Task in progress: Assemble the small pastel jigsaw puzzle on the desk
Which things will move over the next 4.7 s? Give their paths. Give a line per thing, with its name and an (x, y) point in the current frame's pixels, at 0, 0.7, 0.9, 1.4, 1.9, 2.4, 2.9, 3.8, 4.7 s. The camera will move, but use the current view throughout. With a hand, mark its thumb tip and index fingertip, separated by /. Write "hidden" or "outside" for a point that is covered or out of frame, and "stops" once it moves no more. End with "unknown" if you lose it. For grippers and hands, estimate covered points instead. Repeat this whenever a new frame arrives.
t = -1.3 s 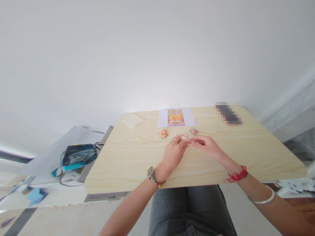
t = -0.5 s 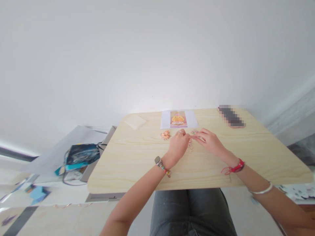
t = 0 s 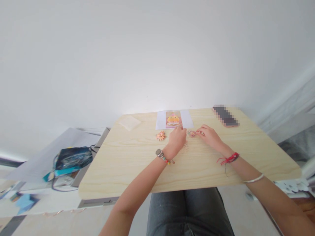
small orange puzzle piece: hidden hidden (184, 148) (184, 146) (184, 145) (162, 134) hidden hidden hidden
right hand: (197, 133)/(196, 135) (186, 150)/(186, 152) (187, 147)/(188, 152) (190, 146)/(189, 147) (189, 146)/(187, 148) (166, 133)/(167, 135) (177, 135)/(176, 137) (182, 144)/(181, 144) (196, 130)/(195, 131)

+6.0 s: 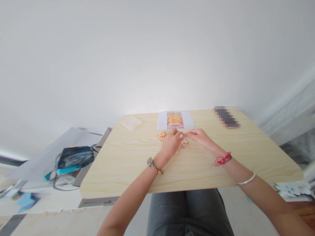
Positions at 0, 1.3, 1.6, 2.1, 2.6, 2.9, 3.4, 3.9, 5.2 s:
small pastel puzzle piece: (185, 134) (194, 133) hidden hidden hidden hidden hidden hidden hidden
small orange puzzle piece: hidden hidden hidden hidden hidden (183, 136) (184, 138) (185, 139) (163, 138)
left hand: (182, 138)/(182, 135) (190, 133)/(190, 130) (174, 141)/(174, 138) (177, 148)/(178, 145) (180, 142)/(181, 137) (181, 138)/(181, 136) (182, 139)/(182, 139) (182, 141)/(182, 141) (156, 142)/(156, 141)
right hand: (185, 134)/(185, 139) (196, 132)/(197, 132) (196, 139)/(193, 139) (186, 143)/(186, 143) (186, 140)/(186, 141) (184, 135)/(186, 142) (186, 136)/(189, 143) (188, 139)/(189, 144) (169, 139)/(169, 140)

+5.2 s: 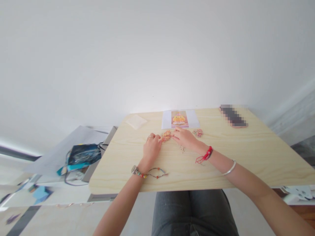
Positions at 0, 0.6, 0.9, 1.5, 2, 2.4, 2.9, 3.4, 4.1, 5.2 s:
small pastel puzzle piece: hidden hidden hidden (187, 141) (187, 140) (193, 138) (199, 131) hidden hidden hidden
small orange puzzle piece: hidden hidden hidden hidden hidden hidden hidden hidden (180, 139) (168, 137)
left hand: (161, 140)/(161, 140) (179, 142)/(180, 141) (180, 144)/(180, 142) (183, 143)/(184, 143) (183, 143)/(182, 141) (189, 141)/(188, 139) (194, 132)/(195, 130) (177, 141)/(178, 138) (178, 142)/(178, 142) (165, 139)/(165, 140)
right hand: (174, 138)/(174, 139) (186, 142)/(185, 142) (185, 140)/(184, 141) (190, 141)/(189, 142) (191, 142)/(188, 142) (197, 140)/(195, 141) (204, 130)/(203, 132) (203, 132)/(201, 133) (182, 142)/(182, 142) (171, 137)/(172, 139)

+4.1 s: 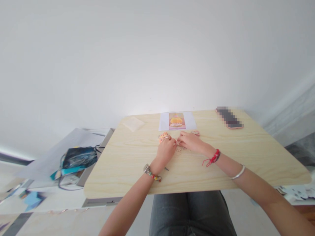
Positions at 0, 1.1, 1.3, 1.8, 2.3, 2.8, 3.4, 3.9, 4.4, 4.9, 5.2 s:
small orange puzzle piece: (177, 141) (166, 139) (162, 138) hidden hidden hidden hidden hidden hidden hidden hidden
small pastel puzzle piece: hidden hidden hidden hidden hidden (176, 142) (178, 141) (169, 139) (160, 139) hidden hidden
left hand: (176, 144)/(176, 144) (163, 141)/(163, 142) (159, 140)/(159, 141) (161, 145)/(162, 144) (172, 142)/(176, 142) (172, 142)/(172, 144) (175, 142)/(175, 143) (165, 141)/(165, 142) (156, 140)/(157, 140) (171, 148)/(174, 145) (173, 147)/(175, 147)
right hand: (179, 144)/(180, 144) (169, 139)/(169, 140) (164, 137)/(166, 139) (177, 141)/(178, 142) (182, 147)/(183, 149) (180, 144)/(181, 146) (185, 142)/(183, 144) (173, 139)/(173, 141) (166, 137)/(167, 139) (185, 147)/(183, 148) (183, 146)/(182, 148)

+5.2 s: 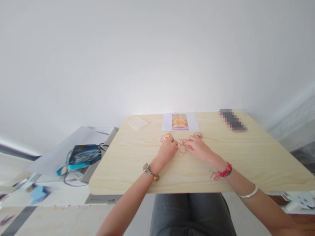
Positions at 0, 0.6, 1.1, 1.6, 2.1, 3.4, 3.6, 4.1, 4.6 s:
small purple puzzle piece: hidden hidden hidden hidden hidden hidden hidden (185, 147) (186, 154)
small pink puzzle piece: hidden (180, 141) (181, 141) (184, 142) (200, 137) hidden hidden hidden hidden
left hand: (176, 148)/(177, 148) (181, 145)/(182, 146) (180, 144)/(179, 140) (182, 147)/(182, 143) (198, 137)/(196, 137) (179, 151)/(180, 151) (178, 150)/(181, 149) (180, 150)/(182, 148) (183, 146)/(184, 142)
right hand: (186, 147)/(185, 149) (185, 144)/(182, 141) (185, 144)/(183, 142) (188, 147)/(186, 145) (201, 139)/(200, 139) (184, 151)/(184, 152) (184, 149)/(184, 151) (185, 146)/(185, 150) (187, 140)/(189, 146)

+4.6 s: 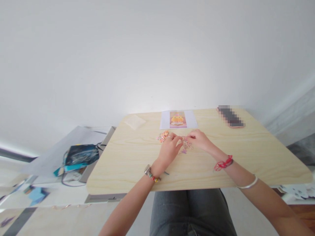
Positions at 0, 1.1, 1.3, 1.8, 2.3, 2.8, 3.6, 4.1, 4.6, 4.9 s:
small pastel puzzle piece: (184, 138) (171, 138) (171, 137) (198, 132) hidden hidden hidden hidden hidden hidden
left hand: (181, 144)/(182, 140) (169, 143)/(170, 140) (167, 141)/(168, 139) (195, 133)/(195, 133) (192, 138)/(194, 135) (174, 151)/(175, 147) (181, 147)/(182, 143) (184, 145)/(185, 141) (186, 143)/(187, 140) (174, 152)/(175, 147)
right hand: (185, 138)/(188, 144) (175, 141)/(176, 142) (173, 140)/(173, 141) (201, 134)/(199, 133) (204, 137)/(203, 138) (186, 150)/(184, 150) (186, 146)/(184, 142) (189, 144)/(187, 142) (198, 137)/(196, 135) (195, 143)/(191, 143)

